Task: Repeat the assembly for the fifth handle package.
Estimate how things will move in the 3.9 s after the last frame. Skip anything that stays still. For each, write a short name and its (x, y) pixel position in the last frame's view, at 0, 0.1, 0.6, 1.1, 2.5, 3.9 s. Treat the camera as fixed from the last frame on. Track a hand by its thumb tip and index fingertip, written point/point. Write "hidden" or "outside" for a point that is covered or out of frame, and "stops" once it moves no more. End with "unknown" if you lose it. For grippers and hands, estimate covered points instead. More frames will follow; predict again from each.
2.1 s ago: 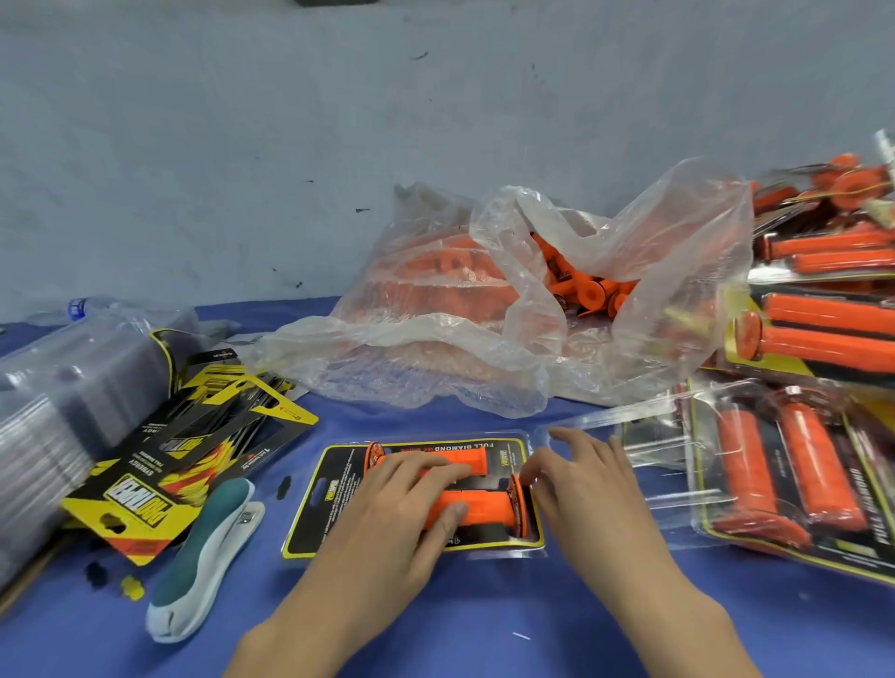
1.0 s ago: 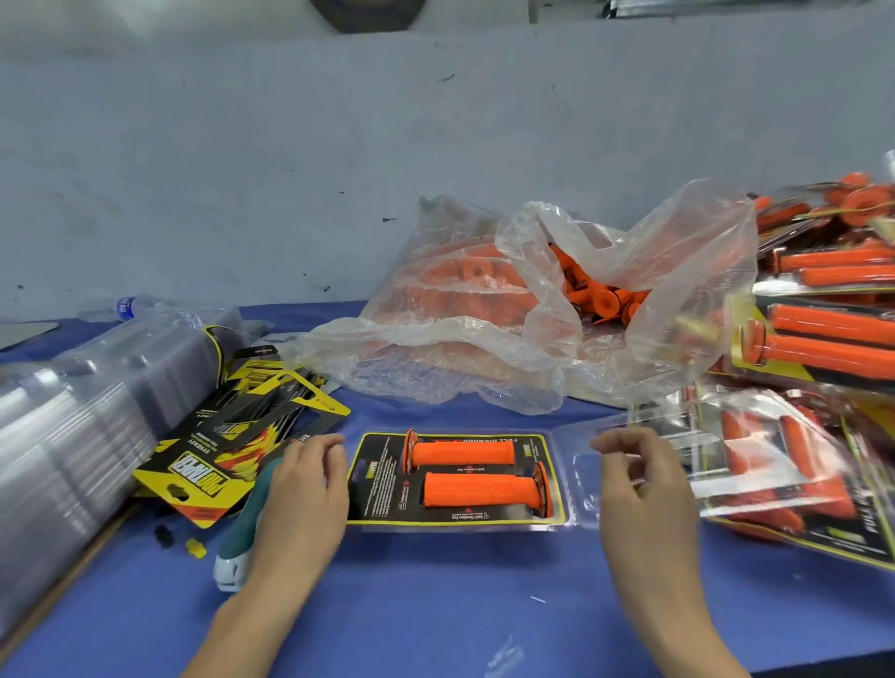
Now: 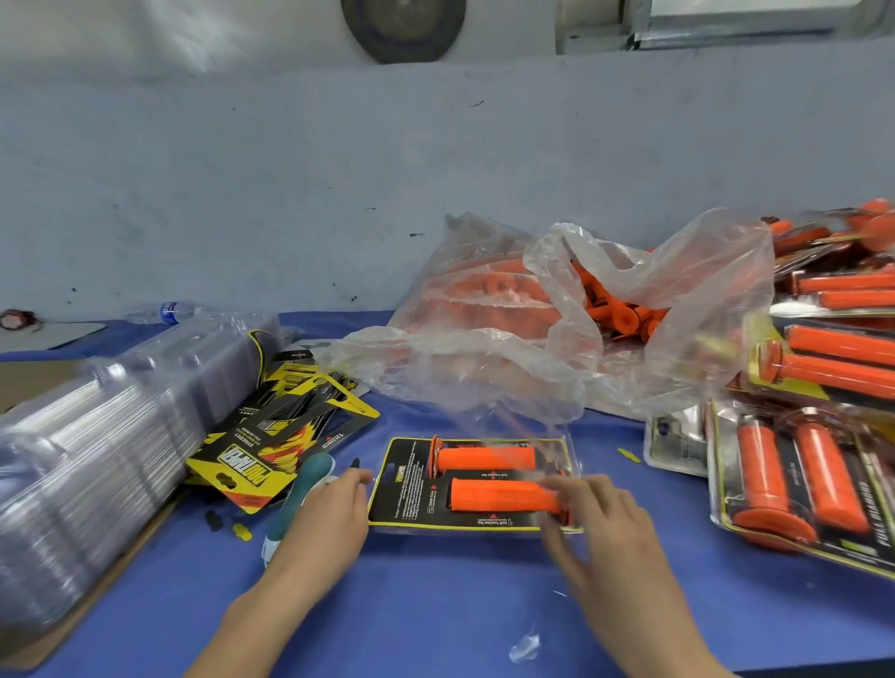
clear blister package with two orange grips: (473, 482) (471, 481) (470, 473) (485, 481) (483, 482) (531, 469)
left hand: (357, 478)/(369, 468) (354, 480)/(371, 472) (494, 545)/(506, 517) (483, 517)/(484, 520) (456, 532)/(461, 535) (475, 526)/(481, 526)
right hand: (537, 526)/(535, 491) (536, 565)/(530, 511) (576, 559)/(530, 513) (564, 532)/(560, 523) (564, 556)/(535, 527) (551, 547)/(530, 520)

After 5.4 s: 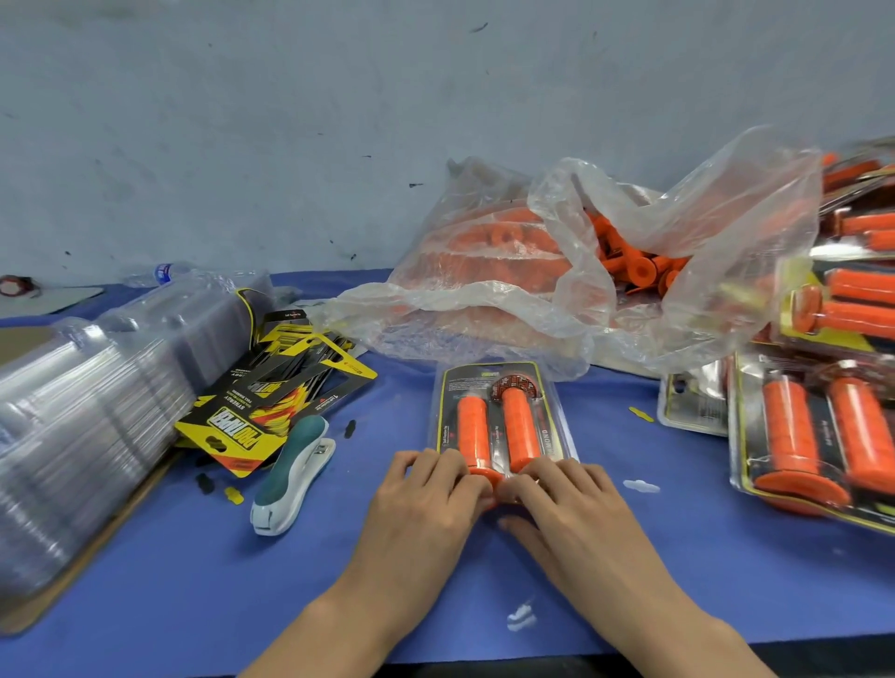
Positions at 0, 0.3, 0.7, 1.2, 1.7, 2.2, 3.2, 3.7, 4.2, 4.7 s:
clear blister package with two orange grips: (501, 431) (507, 432) (508, 435) (507, 433) (488, 440) (460, 446) (477, 432) (479, 430) (473, 431) (470, 430)
left hand: (487, 486)/(474, 493) (480, 499)/(469, 494) (489, 510)/(481, 501) (504, 515)/(482, 516) (494, 520)/(477, 514) (456, 489)/(452, 487) (378, 470)/(374, 470) (379, 470)/(377, 465) (470, 483)/(484, 468) (483, 481)/(489, 478)
right hand: (512, 507)/(512, 502) (522, 511)/(527, 509) (518, 504)/(516, 504) (516, 501)/(510, 506) (511, 516)/(508, 515) (537, 529)/(533, 507) (607, 485)/(595, 454) (571, 443)/(570, 466) (569, 443)/(576, 469) (528, 491)/(529, 477)

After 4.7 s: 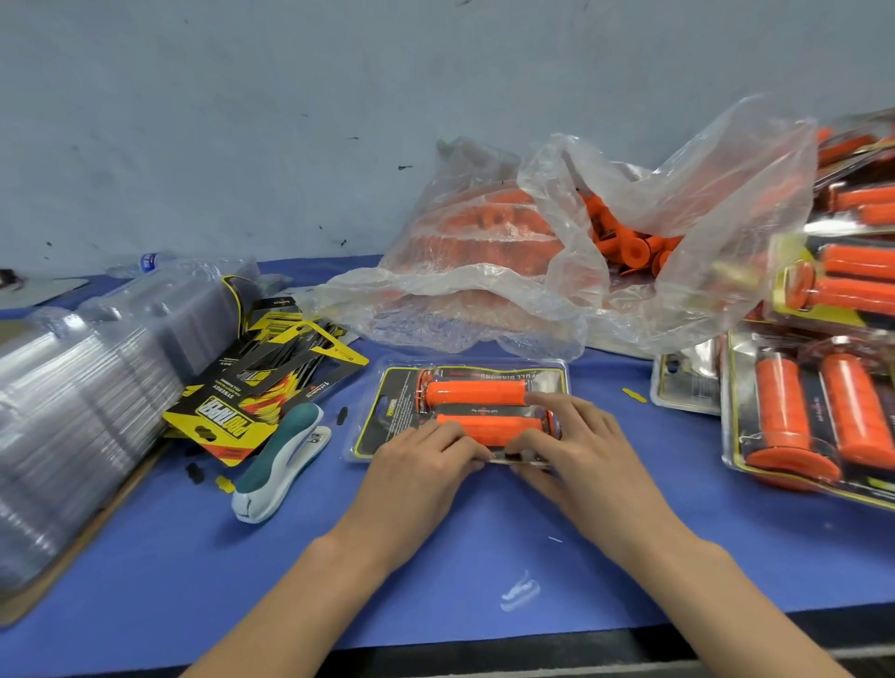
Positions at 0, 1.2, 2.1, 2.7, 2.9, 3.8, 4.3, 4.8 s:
clear blister package with two orange grips: (461, 414) (467, 407) (470, 410) (468, 411) (470, 411) (486, 406) (499, 411) (519, 422)
teal and white stapler: (280, 463) (422, 510) (443, 490) (454, 494) (455, 501) (323, 449) (297, 438) (297, 438)
left hand: (474, 464)/(481, 461) (457, 436)/(459, 507) (475, 420)/(484, 477) (488, 422)/(494, 484) (487, 428)/(493, 488) (365, 441)/(313, 463) (451, 491)/(472, 447) (470, 473)/(465, 473)
right hand: (520, 473)/(521, 459) (511, 455)/(488, 448) (506, 466)/(491, 451) (503, 470)/(516, 467) (502, 472)/(518, 464) (526, 462)/(516, 455) (575, 456)/(555, 454) (537, 460)/(539, 464)

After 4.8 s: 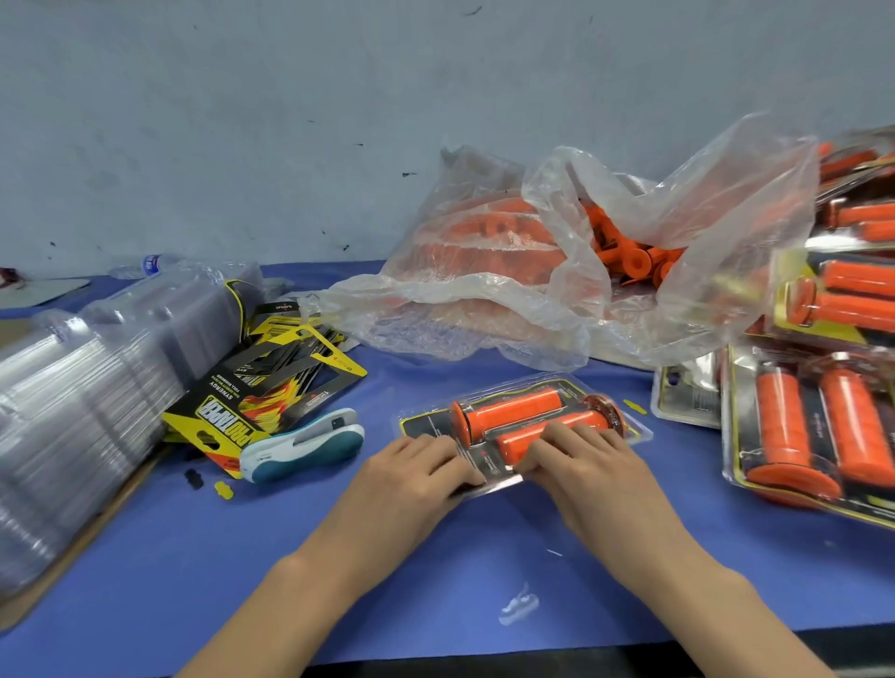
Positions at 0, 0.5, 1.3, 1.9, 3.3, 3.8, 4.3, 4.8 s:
clear blister package with two orange grips: (520, 433) (514, 435) (489, 418) (511, 455) (533, 424) (508, 427) (512, 442) (513, 440)
left hand: (471, 484)/(466, 483) (470, 488)/(474, 480) (478, 469)/(490, 462) (409, 458)/(414, 453) (459, 483)/(443, 480) (411, 477)/(403, 477) (379, 417)/(387, 443) (399, 429)/(397, 455)
right hand: (538, 471)/(540, 475) (516, 478)/(519, 480) (549, 483)/(547, 468) (626, 485)/(553, 445) (475, 478)/(470, 477) (539, 466)/(533, 467) (575, 471)/(567, 472) (570, 478)/(562, 481)

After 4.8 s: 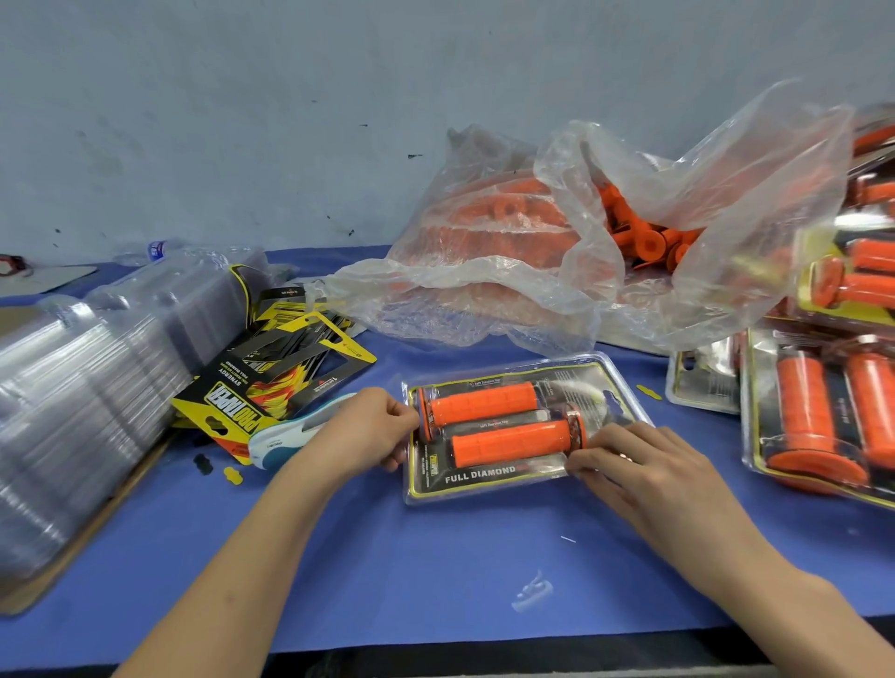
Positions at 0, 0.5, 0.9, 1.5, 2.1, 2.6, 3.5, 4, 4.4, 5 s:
clear blister package with two orange grips: (524, 426) (510, 416) (503, 414) (486, 409) stops
teal and white stapler: (291, 439) (291, 439) (291, 439) (291, 439) (291, 439) (322, 424) (479, 498) (501, 486) (505, 489) (496, 494)
left hand: (408, 415)/(406, 441) (399, 374)/(393, 379) (498, 465)/(498, 463) (479, 468)/(488, 456) (490, 451)/(492, 456) (352, 439)/(348, 397) (502, 448)/(493, 474) (521, 429)/(535, 481) (530, 434)/(534, 495) (527, 439)/(531, 493)
right hand: (584, 465)/(575, 468) (557, 464)/(547, 463) (550, 460)/(550, 465) (564, 460)/(560, 459) (556, 461)/(548, 457) (552, 463)/(543, 459) (527, 465)/(542, 468) (531, 473)/(561, 481) (521, 477)/(552, 482) (538, 495)/(517, 434)

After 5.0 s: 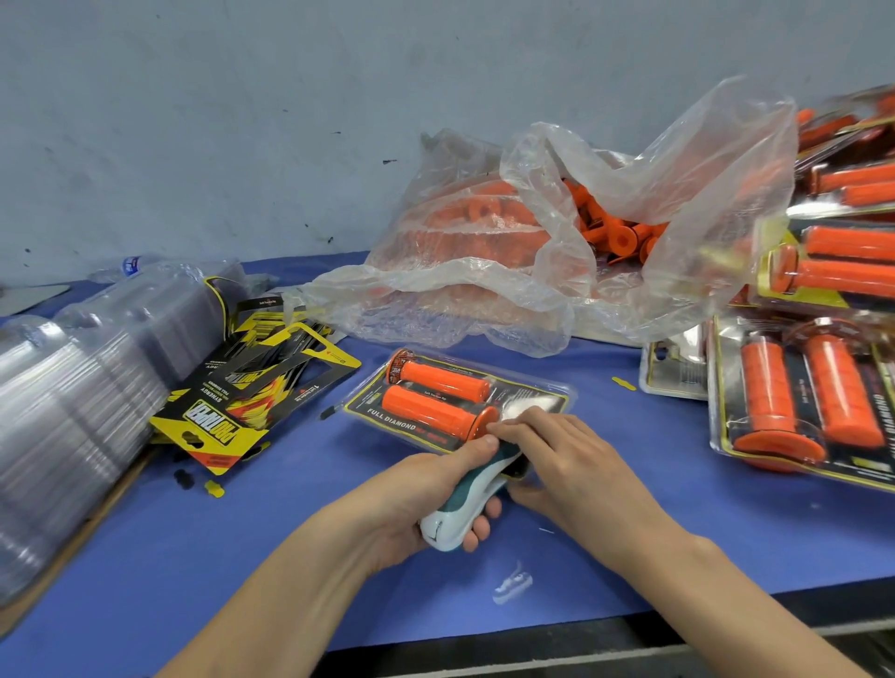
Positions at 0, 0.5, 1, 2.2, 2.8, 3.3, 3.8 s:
clear blister package with two orange grips: (459, 408) (462, 411) (466, 418) (505, 418) (526, 415) stops
teal and white stapler: (470, 489) (319, 479) (292, 460) stops
left hand: (502, 435)/(509, 487) (351, 438)/(317, 493) (427, 472)/(439, 451) (467, 493)/(477, 470) (454, 481)/(447, 480) (443, 448)/(443, 455) (453, 478)/(468, 453)
right hand: (517, 489)/(494, 430) (519, 477)/(507, 453) (515, 476)/(519, 466) (480, 482)/(470, 470) (505, 468)/(500, 465) (508, 449)/(502, 455) (509, 455)/(501, 454)

